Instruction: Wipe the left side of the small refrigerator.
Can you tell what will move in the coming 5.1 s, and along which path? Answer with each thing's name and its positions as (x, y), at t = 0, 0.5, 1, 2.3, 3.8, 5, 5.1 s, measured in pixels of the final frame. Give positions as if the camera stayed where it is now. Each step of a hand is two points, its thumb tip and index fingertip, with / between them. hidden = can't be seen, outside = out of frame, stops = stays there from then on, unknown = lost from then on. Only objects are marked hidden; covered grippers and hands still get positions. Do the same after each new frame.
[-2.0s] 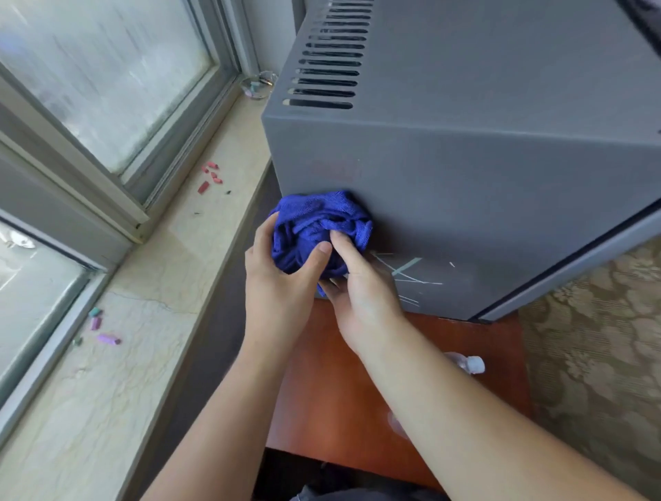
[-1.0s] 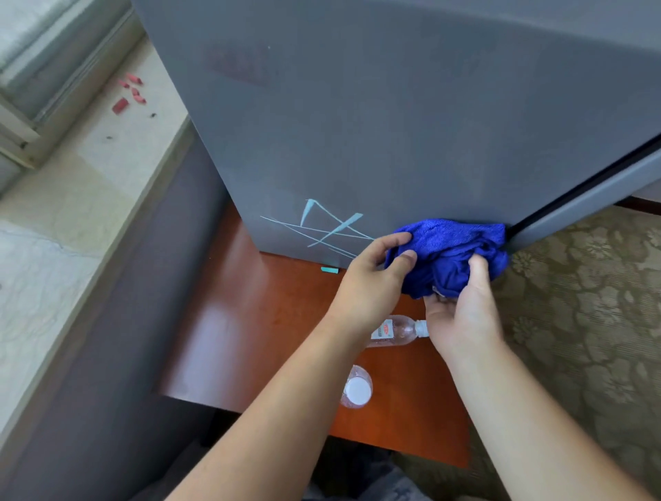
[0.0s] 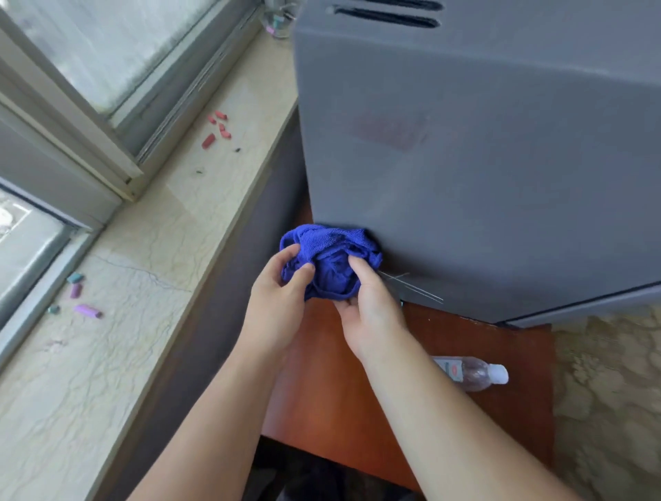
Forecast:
blue cloth: (330, 259) (481, 311) (549, 331) (338, 269) (489, 320) (398, 300) (427, 307)
left hand: (316, 268)/(309, 247) (465, 323)/(452, 297) (520, 335)/(510, 316) (302, 274)/(311, 254) (473, 326)/(456, 303) (381, 298)/(378, 287) (408, 300)/(406, 291)
right hand: (346, 261)/(342, 254) (495, 310)/(478, 306) (564, 330)/(559, 325) (351, 273)/(338, 261) (503, 320)/(483, 303) (423, 300)/(408, 292) (447, 306)/(432, 297)

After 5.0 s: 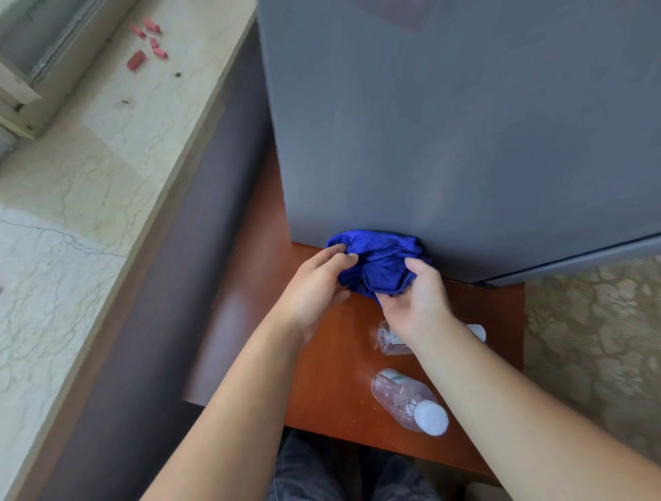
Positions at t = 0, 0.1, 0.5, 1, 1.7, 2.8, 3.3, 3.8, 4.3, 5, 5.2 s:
blue cloth: (377, 260) (408, 267) (541, 286) outside hidden (305, 235) (303, 247) (341, 256) (447, 274) (586, 262) outside
left hand: (360, 259)/(356, 246) (390, 260)/(387, 251) (540, 281)/(524, 270) outside unknown
right hand: (404, 260)/(388, 252) (430, 266)/(413, 257) (573, 284)/(547, 276) outside unknown

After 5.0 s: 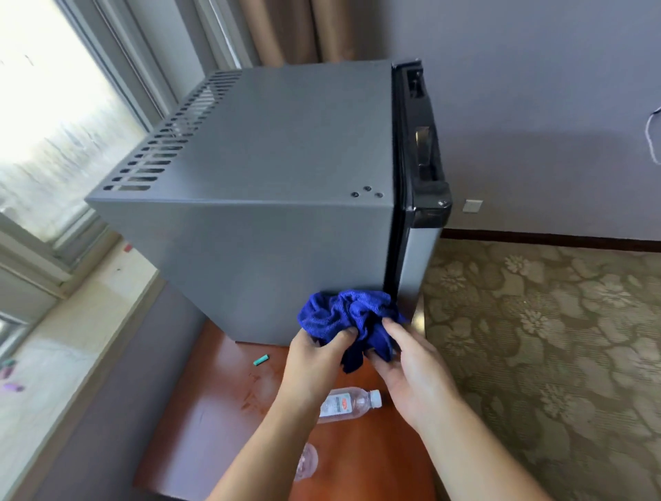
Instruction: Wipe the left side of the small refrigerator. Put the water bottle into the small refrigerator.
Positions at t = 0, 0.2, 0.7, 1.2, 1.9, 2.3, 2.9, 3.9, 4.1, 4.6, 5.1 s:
blue cloth: (349, 320) (339, 283) (328, 260) (281, 312) (182, 248) (193, 227) (252, 367) (255, 384) stops
clear plastic water bottle: (343, 404) (343, 404) (343, 404) (343, 404) (343, 404) (343, 404) (343, 404) (337, 406) (338, 415) (379, 435) (404, 451)
clear plastic water bottle: (306, 462) (306, 462) (306, 462) (306, 462) (306, 462) (306, 462) (306, 462) (299, 458) (302, 452) (324, 428) (340, 478)
left hand: (350, 328)/(346, 329) (343, 295)/(321, 273) (322, 278)/(306, 249) (264, 315)/(256, 313) (127, 251)/(113, 236) (130, 242)/(121, 221) (210, 374)/(210, 357) (312, 463)/(309, 440) (314, 450)/(310, 431) (343, 438)/(345, 418) (430, 454)/(409, 393)
right hand: (381, 320)/(376, 309) (388, 287)/(376, 272) (366, 254)/(354, 246) (293, 310)/(286, 304) (160, 235)/(151, 227) (169, 228)/(167, 210) (246, 350)/(245, 360) (369, 433)/(368, 404) (375, 440)/(371, 420) (384, 419)/(386, 385) (390, 419)/(392, 384)

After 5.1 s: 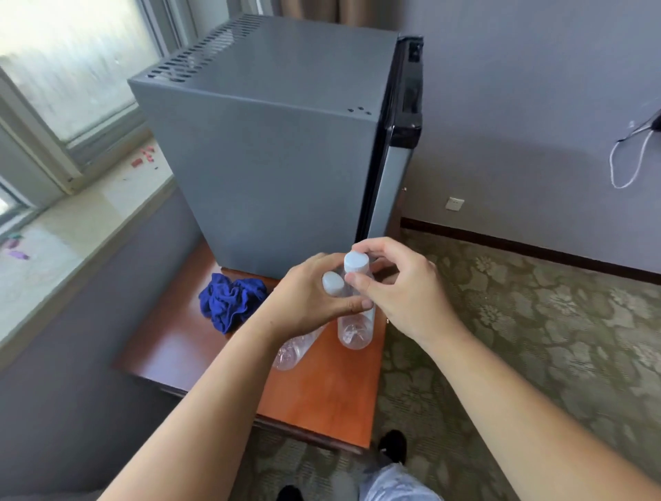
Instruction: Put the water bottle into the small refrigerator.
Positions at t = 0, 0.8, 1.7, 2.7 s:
clear plastic water bottle: (356, 308) (403, 225) (447, 220) (476, 196)
clear plastic water bottle: (304, 336) (383, 274) (429, 265) (479, 250)
mini refrigerator door: (401, 145) (434, 112) (457, 126) (521, 114)
left hand: (375, 300)/(367, 267) (432, 196)/(387, 156) (474, 195)/(448, 175) (492, 179)/(477, 174)
right hand: (350, 276)/(356, 252) (406, 154)/(389, 121) (478, 161)/(486, 143) (521, 167)/(499, 150)

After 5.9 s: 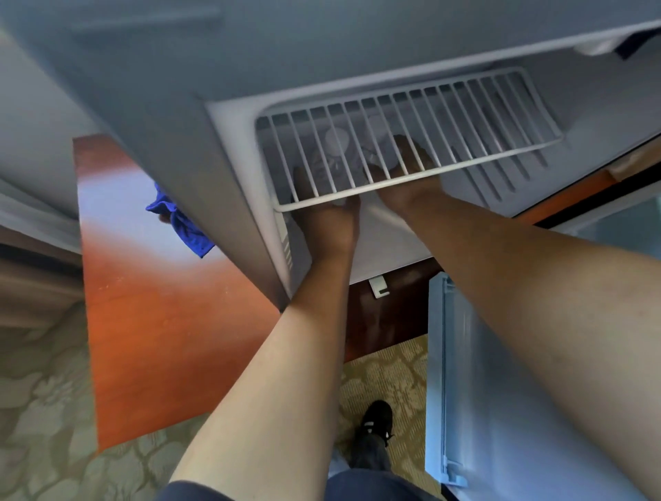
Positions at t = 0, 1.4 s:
mini refrigerator door: (516, 382) outside
right hand: (364, 152)/(380, 144) outside

